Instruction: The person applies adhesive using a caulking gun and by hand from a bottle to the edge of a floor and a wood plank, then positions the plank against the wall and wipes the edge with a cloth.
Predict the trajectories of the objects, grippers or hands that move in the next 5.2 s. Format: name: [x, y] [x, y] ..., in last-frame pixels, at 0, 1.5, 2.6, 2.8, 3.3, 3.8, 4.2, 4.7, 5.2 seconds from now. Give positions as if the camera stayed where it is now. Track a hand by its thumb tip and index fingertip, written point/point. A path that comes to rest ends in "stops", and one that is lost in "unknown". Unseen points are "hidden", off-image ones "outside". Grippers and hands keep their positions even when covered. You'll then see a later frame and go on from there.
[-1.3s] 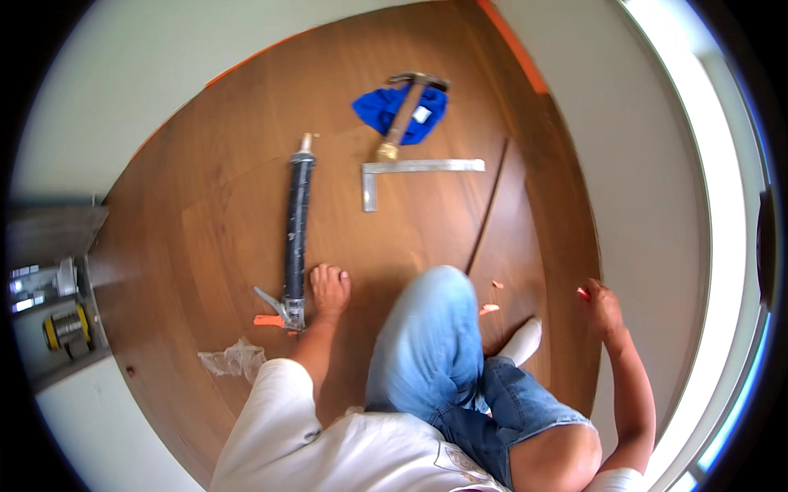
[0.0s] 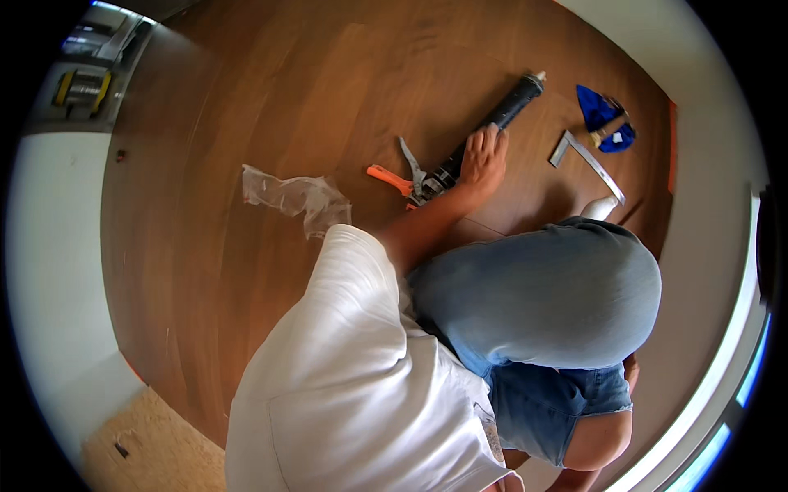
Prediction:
black caulking gun: [474, 145] [420, 37] [447, 25] stops
left hand: [500, 153]/[499, 133] [426, 50]/[414, 33] [466, 68]/[468, 59] [464, 69]/[467, 58] [443, 68]/[439, 62] [431, 66]/[425, 61] [436, 67]/[431, 61] [457, 70]/[459, 61] [466, 70]/[468, 64]
right hand: [620, 349]/[620, 351] [601, 129]/[599, 116] [542, 99]/[532, 86] [571, 88]/[556, 76] [665, 182]/[662, 174] [665, 189]/[663, 177] [662, 200]/[662, 183] [677, 191]/[676, 187] [606, 130]/[623, 118]

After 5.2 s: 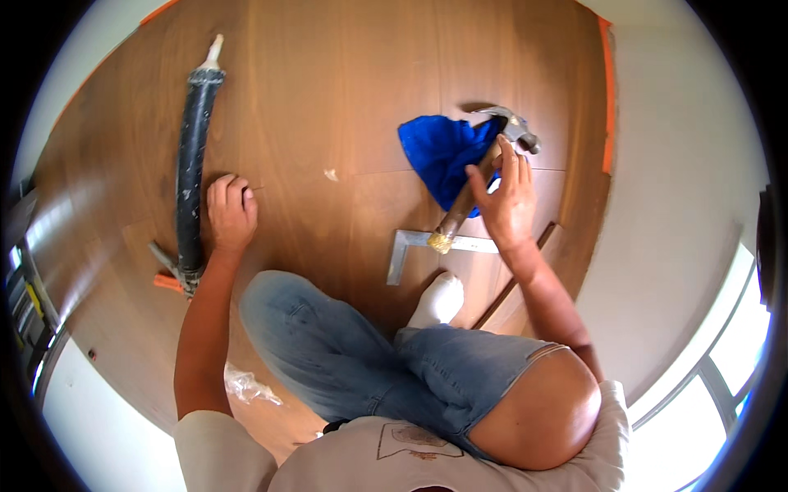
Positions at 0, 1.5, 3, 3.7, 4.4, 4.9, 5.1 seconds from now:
claw hammer with wooden handle: [478, 182] [531, 314] [520, 313] stops
blue cloth: [451, 157] [371, 184] [287, 203] [300, 126] [306, 142] [290, 133] [315, 227]
left hand: [247, 190]/[243, 180] [346, 218]/[352, 181] [289, 163]/[310, 140] [324, 170]/[319, 133] [324, 151]/[314, 136] [308, 140]/[296, 133] [327, 218]/[317, 207]
right hand: [472, 168]/[504, 134] [537, 305]/[567, 302] [518, 309]/[545, 305] stops

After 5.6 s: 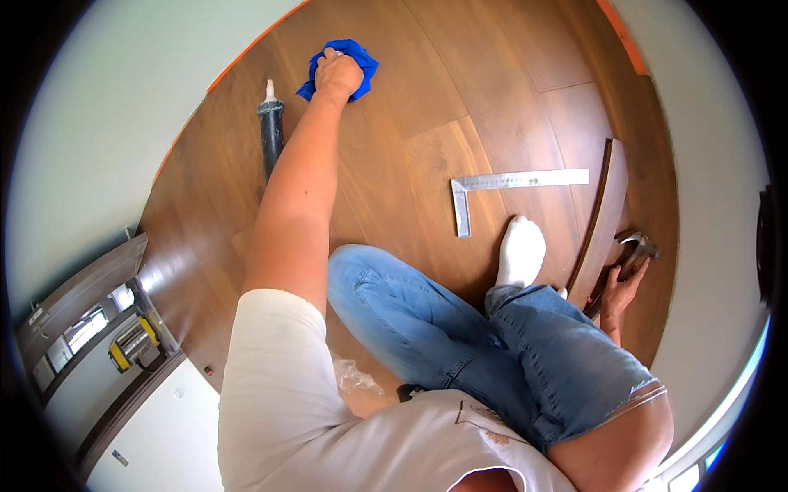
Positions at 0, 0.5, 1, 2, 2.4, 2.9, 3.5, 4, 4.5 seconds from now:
blue cloth: [341, 69] [413, 200] [374, 74] [421, 8] outside [413, 126] [458, 199] [538, 173] [652, 140]
left hand: [355, 68]/[346, 65] [425, 206]/[421, 184] [388, 70]/[381, 62] [435, 11]/outside outside [423, 141]/[426, 114] [420, 178]/[443, 167] [503, 140]/[525, 134] [422, 229]/[428, 203]
right hand: [619, 267]/[646, 258] [620, 265]/[647, 256] [619, 268]/[646, 258] [616, 274]/[642, 262] [615, 278]/[644, 264] [626, 267]/[652, 260] [461, 243]/[438, 209] [540, 209]/[572, 153] [651, 144]/[660, 125]

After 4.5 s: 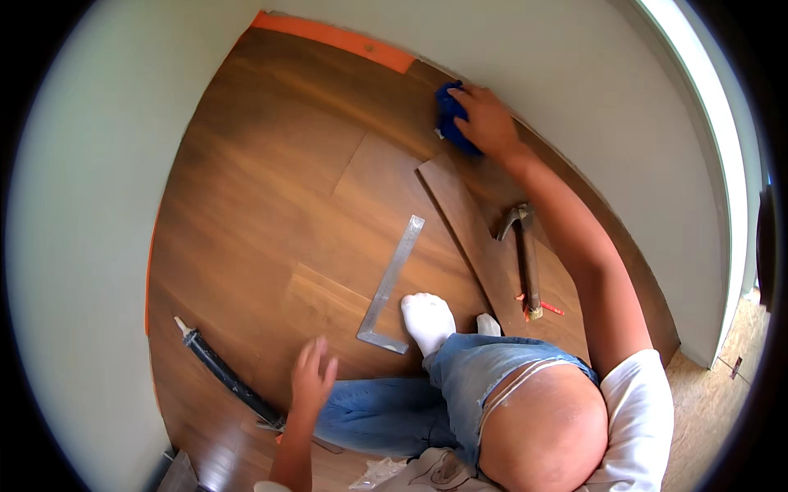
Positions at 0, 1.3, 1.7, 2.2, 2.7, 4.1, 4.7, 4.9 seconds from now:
blue cloth: [458, 117] [435, 91] [529, 151] [602, 239] [627, 280] [622, 282] [619, 285] [620, 291]
left hand: [335, 362]/[325, 340] [324, 408]/[324, 397] [322, 411]/[320, 400] [322, 422]/[310, 409] [289, 433]/[291, 426] [344, 373]/[324, 372] [357, 381]/[339, 378] [366, 381]/[346, 375]
right hand: [460, 122]/[454, 95] [421, 92]/[419, 76] [517, 156]/[511, 135] [598, 241]/[601, 222] [628, 277]/[635, 267] [613, 264]/[620, 262] [617, 274]/[618, 269] [621, 284]/[624, 273]

